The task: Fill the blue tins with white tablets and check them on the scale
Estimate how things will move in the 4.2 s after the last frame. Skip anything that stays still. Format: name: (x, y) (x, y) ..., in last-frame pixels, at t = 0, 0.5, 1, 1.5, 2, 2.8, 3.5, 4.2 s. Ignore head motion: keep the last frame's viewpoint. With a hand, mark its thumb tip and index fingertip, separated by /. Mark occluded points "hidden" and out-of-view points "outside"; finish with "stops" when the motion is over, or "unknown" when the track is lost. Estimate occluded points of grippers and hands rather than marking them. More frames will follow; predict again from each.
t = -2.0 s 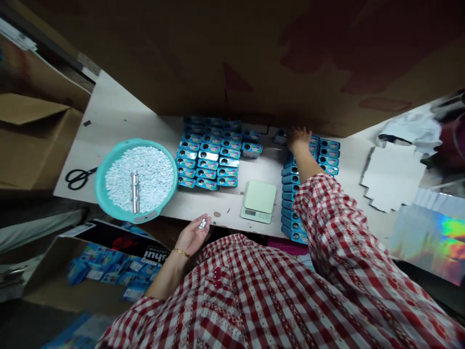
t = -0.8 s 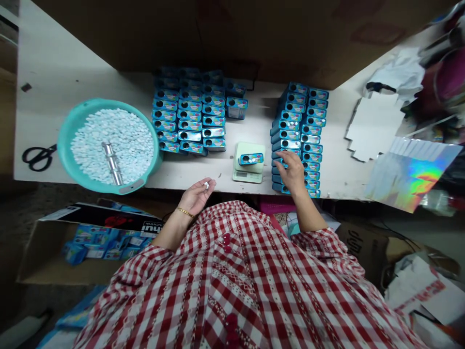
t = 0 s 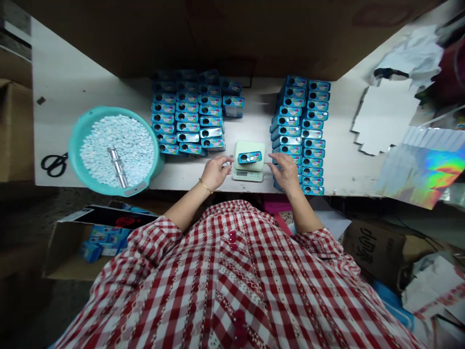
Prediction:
handful of white tablets: hidden hidden hidden hidden (109, 164) (169, 168) (221, 171) (212, 179)
left hand: (232, 167)/(234, 163) (246, 160)/(250, 156) (195, 160)/(196, 156) (154, 161)/(140, 151) (102, 160)/(110, 160) (211, 171)/(217, 168) (218, 165)/(223, 161) (213, 172)/(212, 171)
right hand: (269, 163)/(267, 156) (271, 173)/(267, 167) (246, 159)/(241, 159) (256, 163)/(251, 160) (258, 167)/(253, 165) (213, 181)/(209, 178) (245, 159)/(239, 156) (258, 160)/(259, 147)

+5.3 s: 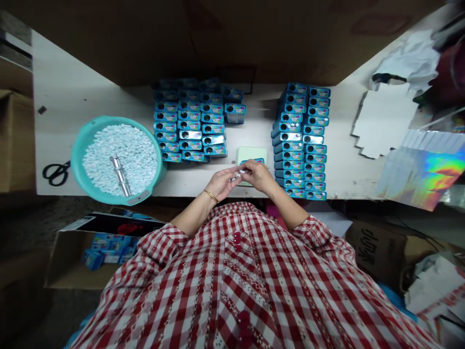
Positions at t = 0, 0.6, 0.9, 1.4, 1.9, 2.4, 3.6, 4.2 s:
blue tin: (254, 162) (254, 162) (254, 162) (252, 165) (240, 128) (234, 119) stops
blue tin: (294, 193) hidden hidden hidden hidden (292, 190) (251, 166) (251, 166)
handful of white tablets: (234, 178) (217, 176) (217, 182) (209, 185) (199, 183) (205, 185) hidden hidden
left hand: (238, 174)/(242, 167) (219, 173)/(221, 168) (219, 180)/(220, 173) (212, 182)/(213, 176) (202, 181)/(202, 175) (208, 183)/(209, 176) (219, 200)/(223, 188) (222, 197)/(227, 188)
right hand: (242, 174)/(238, 171) (264, 159)/(259, 158) (269, 160)/(266, 154) (257, 170)/(254, 153) (245, 133)/(243, 123) (289, 192)/(289, 188) (218, 199)/(214, 197) (235, 186)/(231, 186)

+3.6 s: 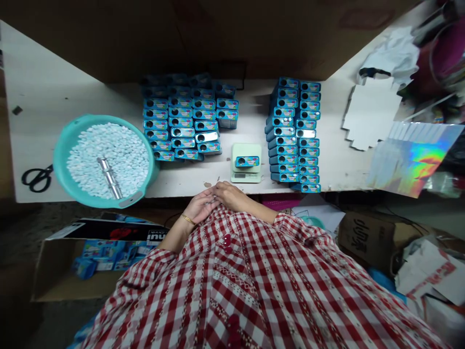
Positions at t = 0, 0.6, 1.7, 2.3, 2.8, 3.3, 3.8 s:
handful of white tablets: hidden hidden hidden (223, 195) (227, 186) (218, 185) (206, 186)
left hand: (215, 198)/(218, 186) (219, 195)/(223, 185) (211, 175)/(210, 173) (225, 186)/(228, 184) (226, 180)/(230, 177) (218, 179)/(223, 175) (209, 189)/(210, 180)
right hand: (215, 197)/(210, 195) (231, 182)/(227, 183) (258, 183)/(253, 182) (226, 197)/(222, 191) (232, 187)/(227, 186) (255, 161)/(249, 162) (261, 162)/(262, 151)

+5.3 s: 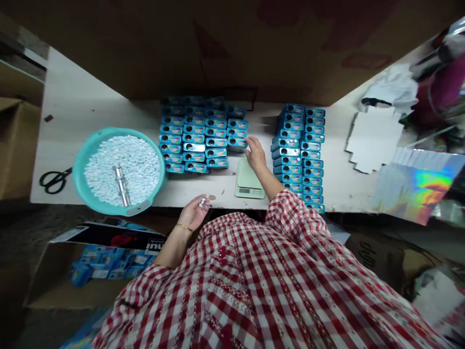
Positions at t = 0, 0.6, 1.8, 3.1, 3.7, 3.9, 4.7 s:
blue tin: hidden (280, 196) (253, 179) stops
left hand: (203, 199)/(204, 196) (212, 195)/(214, 193) (221, 201)/(228, 202) (165, 179)/(163, 175) (153, 172)/(149, 170) (127, 172)/(133, 175) (181, 172)/(181, 176)
right hand: (248, 151)/(246, 141) (284, 199)/(280, 198) (227, 214)/(220, 210) (247, 179)/(241, 177) (265, 190)/(261, 188) (266, 191)/(261, 190) (252, 180)/(246, 178)

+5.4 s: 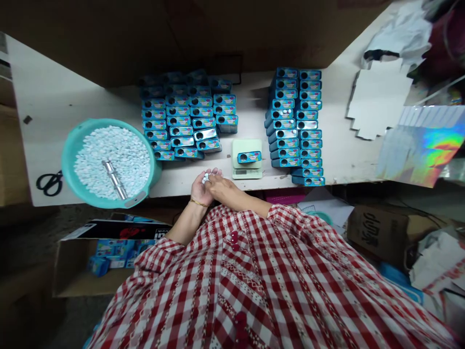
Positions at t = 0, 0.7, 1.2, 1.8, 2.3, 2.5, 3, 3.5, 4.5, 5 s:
handful of white tablets: (206, 177) (219, 172) (208, 182) (217, 175) (222, 173) (215, 185) (211, 191) (226, 170) (209, 188) (210, 185)
left hand: (206, 172)/(208, 171) (216, 163)/(219, 161) (211, 176)/(214, 174) (217, 168)/(219, 166) (221, 166)/(224, 163) (219, 175)/(224, 172) (216, 181)/(220, 174) (225, 163)/(229, 162) (213, 178)/(214, 175) (212, 176)/(214, 174)
right hand: (211, 186)/(207, 185) (246, 160)/(239, 156) (212, 191)/(210, 188) (235, 166)/(232, 166) (246, 160)/(239, 159) (222, 189)/(216, 184) (217, 191)/(213, 190) (242, 159)/(238, 161) (216, 186)/(214, 183) (249, 157)/(242, 152)

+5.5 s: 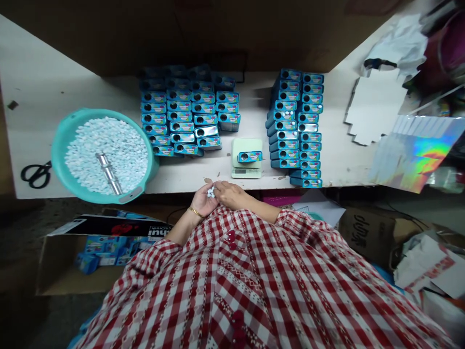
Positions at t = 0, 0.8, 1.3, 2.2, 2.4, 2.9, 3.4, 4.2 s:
blue tin: (249, 156) (249, 156) (249, 156) (230, 129) stops
blue tin: (289, 164) (289, 164) (289, 164) (289, 164) (289, 164) (288, 165) (262, 161) (262, 161)
handful of white tablets: (211, 192) (224, 177) (197, 188) hidden hidden (227, 177) (225, 184) (231, 188)
left hand: (215, 183)/(219, 180) (224, 170)/(230, 167) (198, 182)/(200, 178) (231, 158)/(232, 154) (239, 164)/(241, 158) (230, 168)/(232, 169) (223, 175)/(231, 173) (232, 178)/(239, 176)
right hand: (217, 194)/(214, 194) (244, 162)/(236, 163) (253, 166)/(251, 147) (254, 146)/(252, 136) (289, 164)/(287, 158) (288, 171)/(283, 170) (236, 183)/(231, 176) (236, 191)/(231, 185)

